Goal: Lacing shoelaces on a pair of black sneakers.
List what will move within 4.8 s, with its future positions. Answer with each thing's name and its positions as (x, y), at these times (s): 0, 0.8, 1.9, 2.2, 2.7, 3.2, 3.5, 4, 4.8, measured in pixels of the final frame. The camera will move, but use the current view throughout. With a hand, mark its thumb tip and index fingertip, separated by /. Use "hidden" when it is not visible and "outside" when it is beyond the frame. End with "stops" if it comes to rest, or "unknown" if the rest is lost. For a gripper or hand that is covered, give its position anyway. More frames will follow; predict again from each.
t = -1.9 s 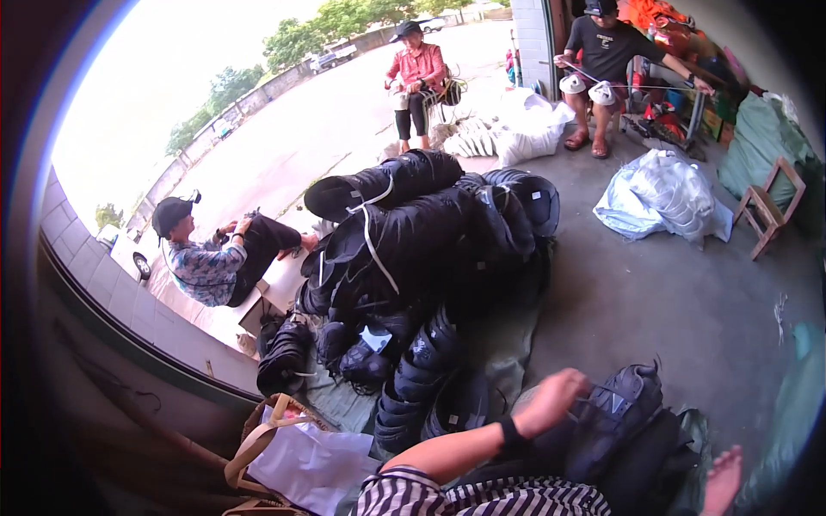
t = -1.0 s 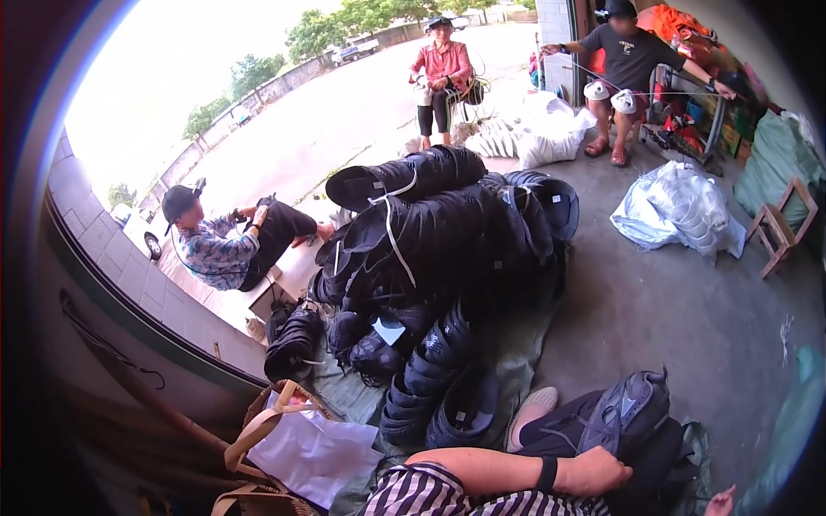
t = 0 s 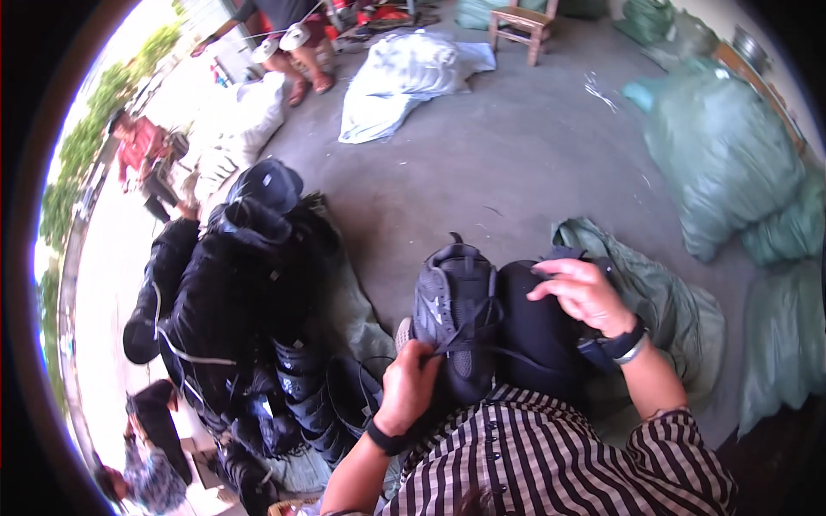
black shoelace: (470, 338) (513, 356) (486, 342) (479, 340) (474, 340) (464, 325) hidden hidden hidden
black sneaker upper: (457, 316) (458, 321) (459, 316) (460, 315) (460, 313) (461, 301) (462, 302) (463, 294) (454, 307)
left hand: (434, 361)/(426, 354) (384, 356)/(394, 352) (447, 337)/(438, 345) (450, 343)/(439, 350) (455, 345)/(443, 346) (455, 334)/(445, 330) (455, 333)/(463, 316) (442, 335)/(455, 319) (437, 335)/(436, 332)
right hand: (558, 284)/(544, 274) (642, 355)/(646, 359) (500, 341)/(504, 340) (495, 342)/(501, 339) (492, 345)/(496, 348) (484, 338)/(485, 337) (488, 341)/(490, 342) (481, 338)/(486, 337) (479, 340)/(477, 334)

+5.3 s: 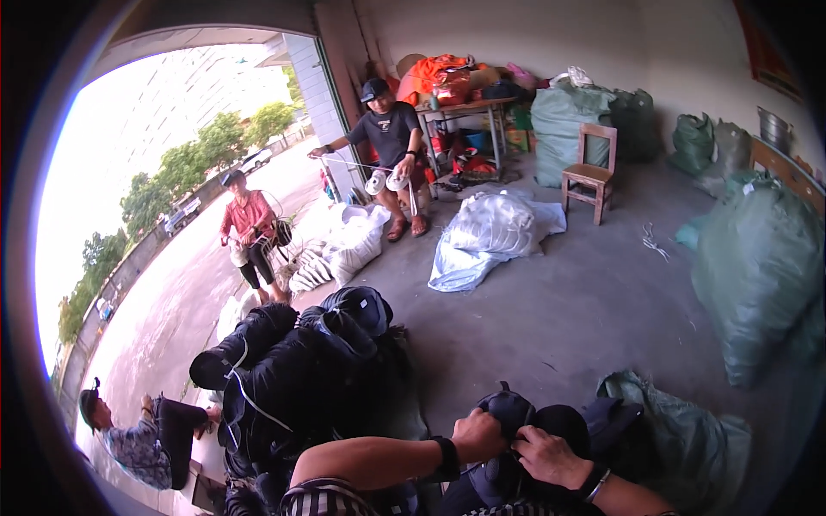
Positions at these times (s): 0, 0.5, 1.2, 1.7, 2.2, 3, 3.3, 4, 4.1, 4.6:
black shoelace: (508, 446) (512, 454) (516, 464) (508, 467) (490, 463) (497, 450) (511, 454) (491, 468) (497, 464) (507, 465)
left hand: (501, 436)/(493, 431) (518, 438)/(520, 433) (510, 461)/(508, 458) (514, 463)/(505, 465) (506, 430)/(504, 426) (297, 380)/(304, 382) (383, 356)/(393, 355) (288, 422)/(286, 434) (274, 397)/(275, 407) (386, 414)/(391, 409)
right hand: (520, 456)/(515, 447) (525, 469)/(521, 455) (527, 473)/(525, 459) (521, 469)/(523, 462) (526, 471)/(524, 460) (713, 384)/(710, 385) (613, 380)/(602, 382) (689, 404)/(685, 402) (665, 389)/(659, 390) (536, 440)/(536, 446)

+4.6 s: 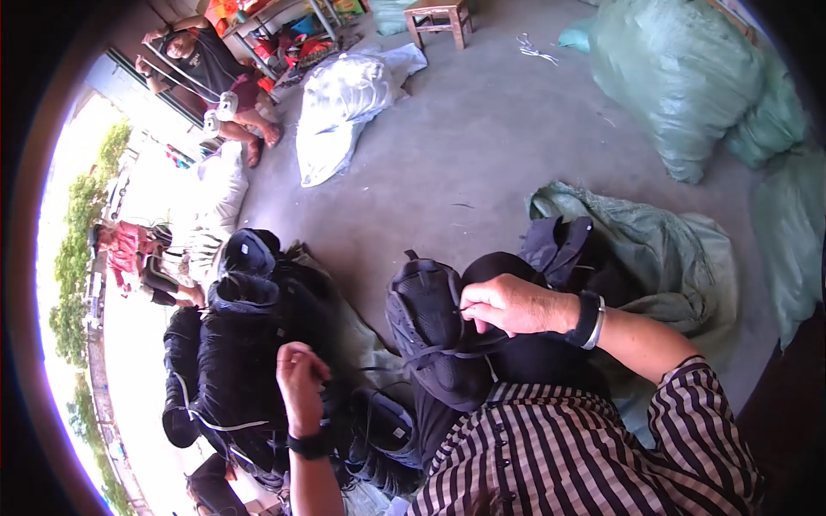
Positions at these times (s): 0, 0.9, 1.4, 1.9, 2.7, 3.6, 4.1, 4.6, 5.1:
black shoelace: (452, 351) (462, 350) (454, 340) (450, 342) (449, 333) (437, 334) (451, 331) (429, 282) (439, 231)
left hand: (301, 354)/(301, 347) (442, 380)/(421, 364) (423, 369)/(414, 364) (393, 347)/(390, 344) (408, 376)/(416, 365) (398, 334)/(401, 325) (430, 307)/(434, 310) (412, 277)/(430, 247) (436, 251)/(469, 232)
right hand: (469, 310)/(472, 316) (492, 337)/(496, 336) (511, 306)/(513, 303) (466, 321)/(469, 315) (455, 288)/(458, 303) (433, 305)/(424, 302) (433, 292)/(417, 302) (423, 247)/(403, 248) (437, 140)/(393, 167)

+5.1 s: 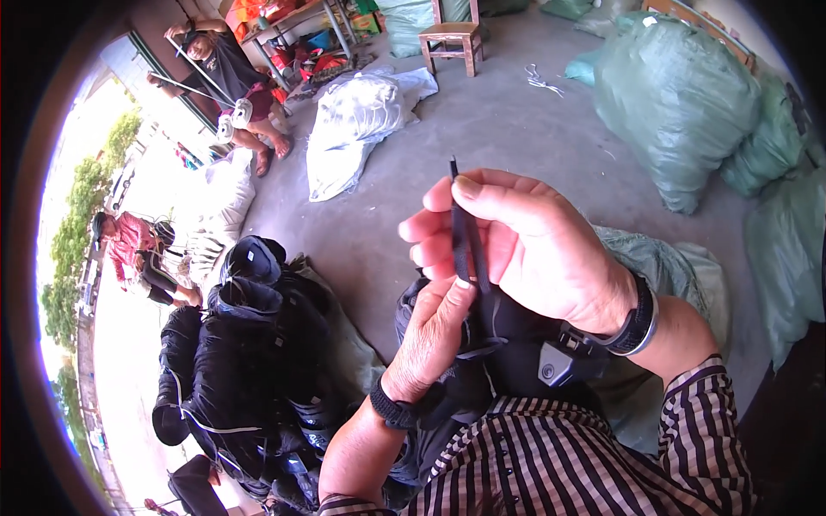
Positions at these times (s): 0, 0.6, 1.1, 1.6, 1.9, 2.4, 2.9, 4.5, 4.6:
black shoelace: (469, 252) (518, 262) (460, 329) (459, 341) (459, 345) (464, 343) (464, 343) (455, 305) (458, 308)
left hand: (462, 270)/(489, 254) (448, 311)/(457, 327) (410, 351)/(406, 348) (399, 366)/(403, 371) (441, 379)/(432, 380) (434, 380)/(417, 374) (420, 377)/(411, 380) (455, 392)/(446, 381) (451, 386)/(442, 372)
right hand: (479, 171)/(438, 191) (630, 131)/(622, 129) (485, 306)/(483, 316) (484, 333)/(489, 339) (483, 345)/(493, 348) (492, 357)/(493, 352) (492, 360)/(495, 353) (454, 265)/(482, 270) (459, 286)/(487, 282)

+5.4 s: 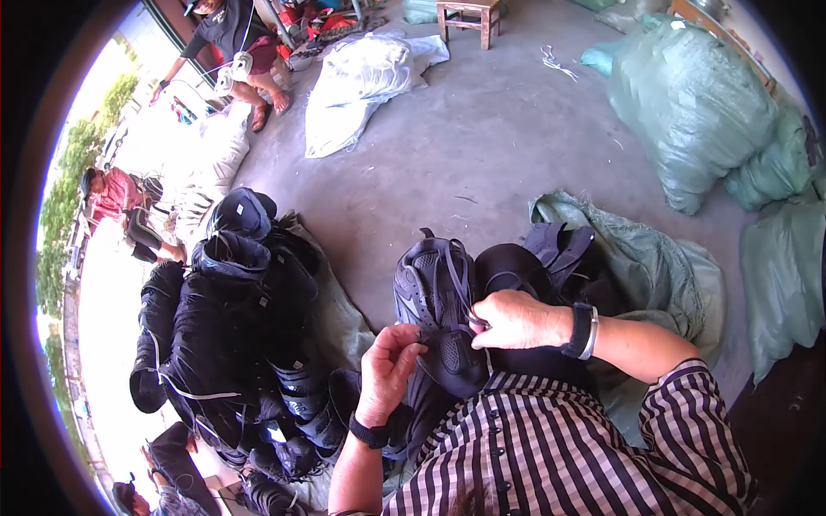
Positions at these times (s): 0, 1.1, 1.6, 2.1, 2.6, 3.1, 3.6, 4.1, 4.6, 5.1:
black shoelace: (460, 303) (484, 304) (486, 306) (481, 282) (445, 183) (469, 159) (450, 132) (445, 136) (429, 151) (430, 144)
left hand: (416, 344)/(417, 334) (440, 346)/(430, 344) (441, 344)/(433, 341) (465, 343)/(459, 334) (466, 347)/(465, 333) (465, 355)/(415, 308) (444, 334)/(444, 320) (431, 330)/(425, 326) (467, 331)/(459, 324) (463, 343)/(456, 341)
right hand: (478, 343)/(488, 332) (510, 323)/(519, 327) (513, 323)/(510, 333) (509, 292)/(507, 308) (436, 68)/(443, 83) (471, 4)/(480, 17) (416, 8)/(451, 31) (392, 16)/(433, 41) (363, 29)/(407, 57) outside/(401, 25)

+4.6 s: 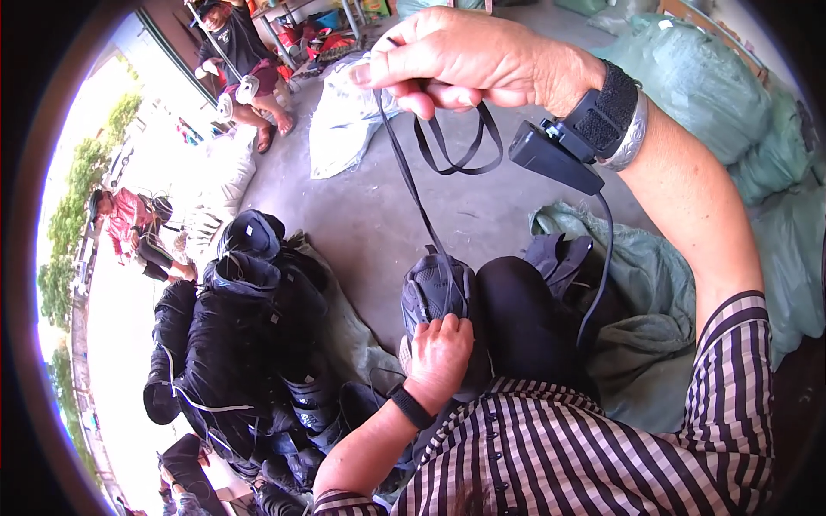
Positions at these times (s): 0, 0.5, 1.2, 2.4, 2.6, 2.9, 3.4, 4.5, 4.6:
black shoelace: (416, 181) (416, 174) (414, 179) (445, 162) (431, 155) (480, 248) (529, 305) (359, 399) (411, 406)
black sneaker upper: (443, 313) (442, 315) (444, 314) (451, 320) (449, 319) (450, 313) (453, 303) (481, 304) (481, 304)
left hand: (469, 342)/(460, 335) (465, 353)/(458, 351) (465, 336)/(458, 334) (465, 359)/(413, 313) (432, 335)/(411, 308) (461, 333)/(458, 319) (468, 322)/(453, 325) (261, 430)/(269, 427) outside
right hand: (349, 75)/(391, 97) (368, 42)/(383, 68) (359, 46)/(379, 70) outside/(453, 1) outside/(445, 2) (400, 252)/(525, 210) (604, 421)/(610, 327) (683, 245)/(683, 250) (665, 249)/(665, 255)

